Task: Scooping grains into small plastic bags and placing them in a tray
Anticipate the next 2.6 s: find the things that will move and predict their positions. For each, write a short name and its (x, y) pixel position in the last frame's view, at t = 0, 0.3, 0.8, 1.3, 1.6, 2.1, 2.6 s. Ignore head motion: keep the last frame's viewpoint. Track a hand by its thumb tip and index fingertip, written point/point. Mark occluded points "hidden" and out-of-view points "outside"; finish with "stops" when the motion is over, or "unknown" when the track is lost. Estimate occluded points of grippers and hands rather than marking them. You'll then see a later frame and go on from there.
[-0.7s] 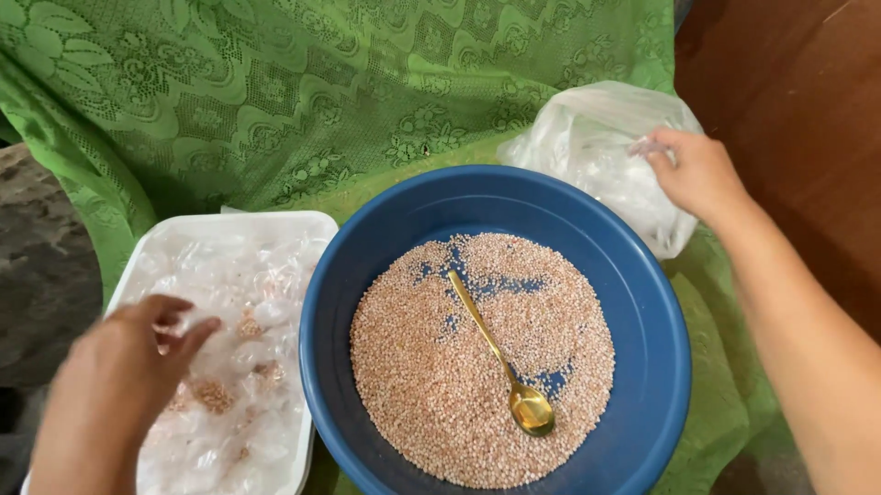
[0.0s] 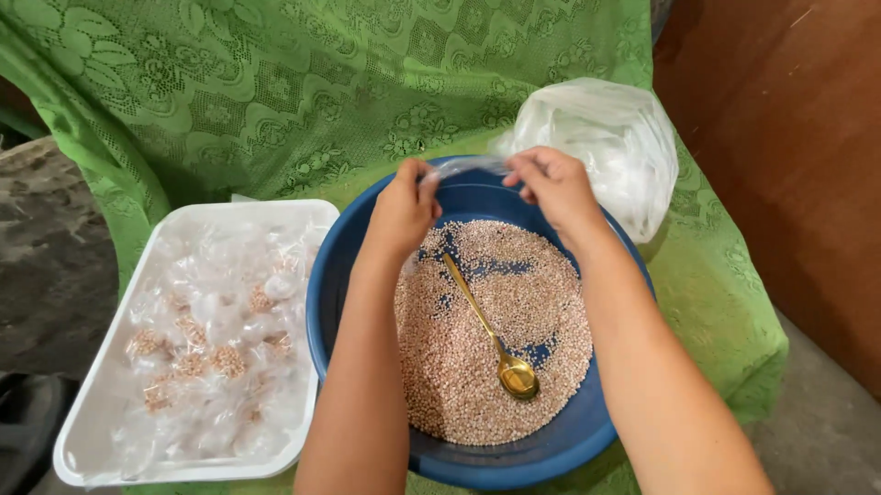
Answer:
small narrow clear plastic bag: (468, 165) (462, 188) (447, 196) (463, 223) (469, 191) (456, 220) (433, 218)
left hand: (432, 180)/(436, 176) (417, 169)/(424, 164) (447, 158)/(431, 149) (493, 181)/(482, 174) (472, 217)/(483, 206) (482, 200)/(494, 193) (422, 151)/(437, 143)
right hand: (515, 161)/(510, 165) (510, 215)/(512, 225) (483, 227)/(482, 218) (490, 148)/(488, 140) (539, 120)/(540, 121) (498, 142)/(501, 136) (484, 173)/(484, 175)

